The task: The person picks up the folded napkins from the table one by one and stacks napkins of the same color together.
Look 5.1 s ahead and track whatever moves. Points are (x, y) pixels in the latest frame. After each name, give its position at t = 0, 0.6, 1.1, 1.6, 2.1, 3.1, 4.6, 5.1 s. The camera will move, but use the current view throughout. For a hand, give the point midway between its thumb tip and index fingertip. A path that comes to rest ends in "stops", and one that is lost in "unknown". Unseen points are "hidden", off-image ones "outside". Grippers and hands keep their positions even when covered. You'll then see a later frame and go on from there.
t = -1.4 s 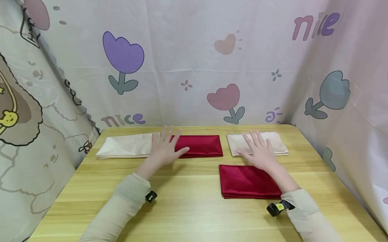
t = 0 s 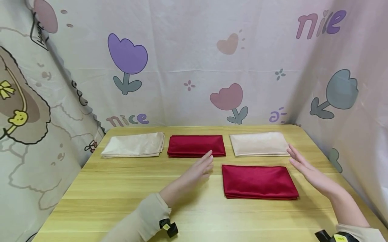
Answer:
folded red satin napkin: (258, 182) (258, 182) (258, 182) (258, 182) (258, 182) (257, 182) (252, 182) (249, 177)
left hand: (209, 154) (210, 161) (211, 163) (210, 161) (216, 163) (223, 171) (230, 183) (226, 177)
right hand: (289, 153) (297, 160) (298, 165) (298, 164) (289, 166) unknown

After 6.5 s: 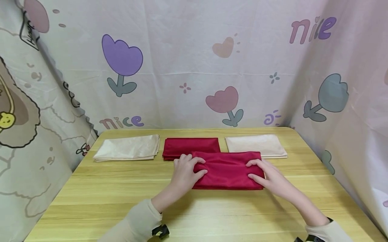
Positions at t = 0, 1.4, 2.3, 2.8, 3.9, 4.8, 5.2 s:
folded red satin napkin: (227, 171) (208, 160) (202, 156) (199, 152) (198, 145) stops
left hand: (203, 169) (184, 157) (178, 153) (177, 149) (177, 142) (176, 141) (173, 140)
right hand: (245, 173) (225, 163) (217, 158) (215, 153) (212, 146) stops

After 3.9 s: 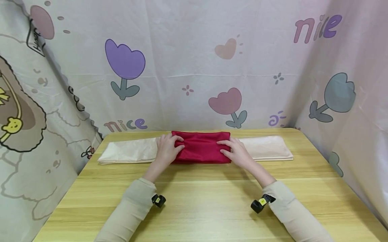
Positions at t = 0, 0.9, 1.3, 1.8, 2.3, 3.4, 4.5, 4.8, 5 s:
left hand: (180, 144) (179, 143) (176, 142) (175, 144) (175, 147) (174, 151) (169, 151) stops

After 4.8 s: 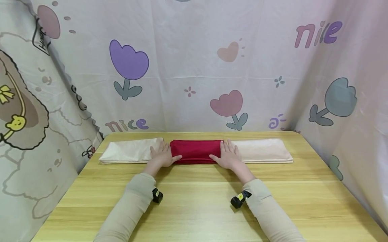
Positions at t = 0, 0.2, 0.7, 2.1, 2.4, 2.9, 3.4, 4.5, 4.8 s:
left hand: (170, 151) (169, 151) (169, 149) (194, 135) (201, 133) (211, 133) (217, 133) (230, 138) (231, 141)

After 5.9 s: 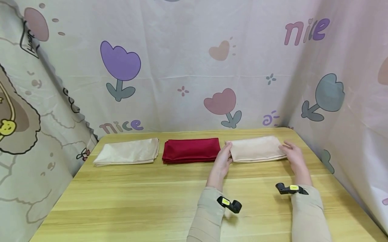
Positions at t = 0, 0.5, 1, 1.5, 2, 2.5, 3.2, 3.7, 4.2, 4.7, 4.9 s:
folded cream satin napkin: (256, 149) (255, 149) (256, 149) (256, 149) (256, 150) (255, 150) (253, 149) (253, 148) (255, 144) (253, 142) (252, 141)
left hand: (229, 143) (231, 143) (231, 143) (233, 145) (233, 147) (236, 148) (238, 150) (237, 148) (237, 146) (234, 145) (233, 143)
right hand: (281, 143) (277, 147) (278, 145) (280, 142) (277, 144) (274, 146) (270, 147) (270, 145) (271, 142) stops

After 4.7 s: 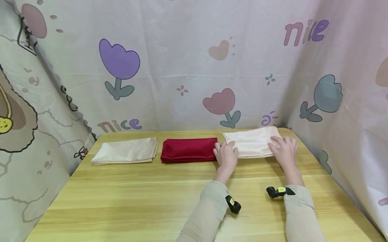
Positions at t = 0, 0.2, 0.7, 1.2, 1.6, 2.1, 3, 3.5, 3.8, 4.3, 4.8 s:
folded cream satin napkin: (252, 143) (251, 141) (247, 137) (243, 134) (240, 134) (236, 135) (228, 138) (222, 138) (218, 139) (209, 140) (200, 140)
left hand: (233, 144) (232, 143) (227, 139) (223, 136) (219, 136) (215, 137) (206, 140) (199, 140) (194, 140) (186, 141) (176, 141)
right hand: (269, 141) (268, 140) (264, 136) (261, 134) (258, 134) (254, 136) (245, 141) (239, 143) (234, 143) (226, 144) (216, 145)

